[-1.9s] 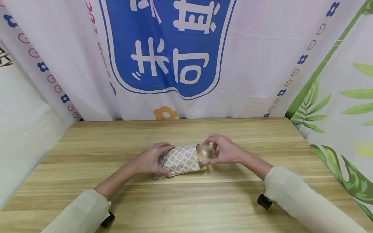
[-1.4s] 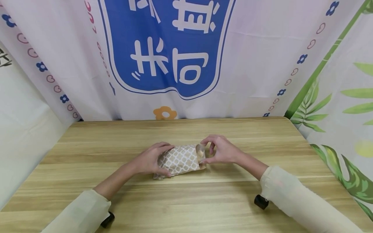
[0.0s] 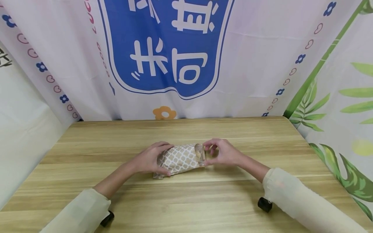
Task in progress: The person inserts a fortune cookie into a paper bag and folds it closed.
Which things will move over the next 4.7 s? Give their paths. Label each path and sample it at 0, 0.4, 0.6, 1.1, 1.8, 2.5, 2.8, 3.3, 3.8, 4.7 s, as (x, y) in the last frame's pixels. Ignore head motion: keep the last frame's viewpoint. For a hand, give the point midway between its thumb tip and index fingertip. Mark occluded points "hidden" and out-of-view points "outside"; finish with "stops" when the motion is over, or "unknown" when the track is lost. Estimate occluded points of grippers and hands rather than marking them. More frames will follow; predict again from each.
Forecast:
patterned brown paper bag: (180, 160) (179, 160) (179, 160) (179, 160) (179, 160) (179, 160) (179, 159) (179, 161) (180, 162) (187, 161)
right hand: (198, 155) (199, 154) (198, 154) (195, 154) (193, 154) (193, 154) (199, 148) (205, 147) (205, 150) (199, 147)

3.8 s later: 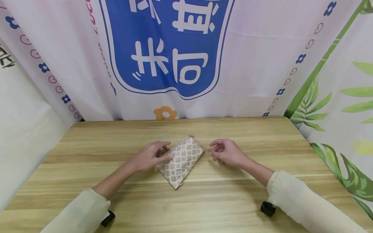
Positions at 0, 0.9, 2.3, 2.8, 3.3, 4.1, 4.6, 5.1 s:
patterned brown paper bag: (181, 162) (188, 161) (193, 157) (193, 154) (193, 151) (192, 147) stops
left hand: (166, 149) (173, 148) (180, 142) (180, 140) (181, 136) (182, 141) (182, 143) (181, 146)
right hand: (205, 149) (200, 147) (196, 140) (197, 137) (197, 136) (197, 138) (197, 140) (197, 143)

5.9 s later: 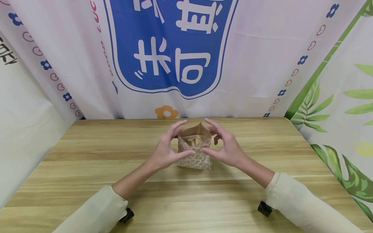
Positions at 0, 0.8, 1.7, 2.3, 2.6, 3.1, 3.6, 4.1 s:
patterned brown paper bag: (195, 148) (194, 152) (194, 153) (194, 155) stops

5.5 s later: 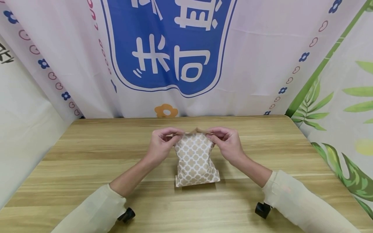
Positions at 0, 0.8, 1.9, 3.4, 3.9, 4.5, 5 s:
left hand: (178, 135) (175, 138) (181, 140) (177, 138) (176, 139) (183, 138) (194, 136)

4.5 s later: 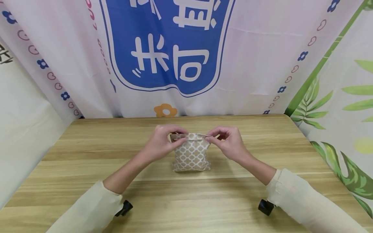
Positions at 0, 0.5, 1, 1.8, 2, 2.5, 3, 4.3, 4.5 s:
left hand: (182, 137) (193, 136) (194, 137) (199, 137) (196, 137) (190, 137) (182, 137) (176, 134) (179, 132)

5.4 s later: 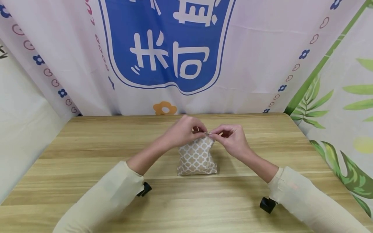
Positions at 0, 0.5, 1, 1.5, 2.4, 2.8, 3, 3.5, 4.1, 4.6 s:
left hand: (201, 134) (202, 134) (199, 135) (193, 135) (189, 135) (187, 135) (186, 135) (184, 134) (180, 133) (178, 133)

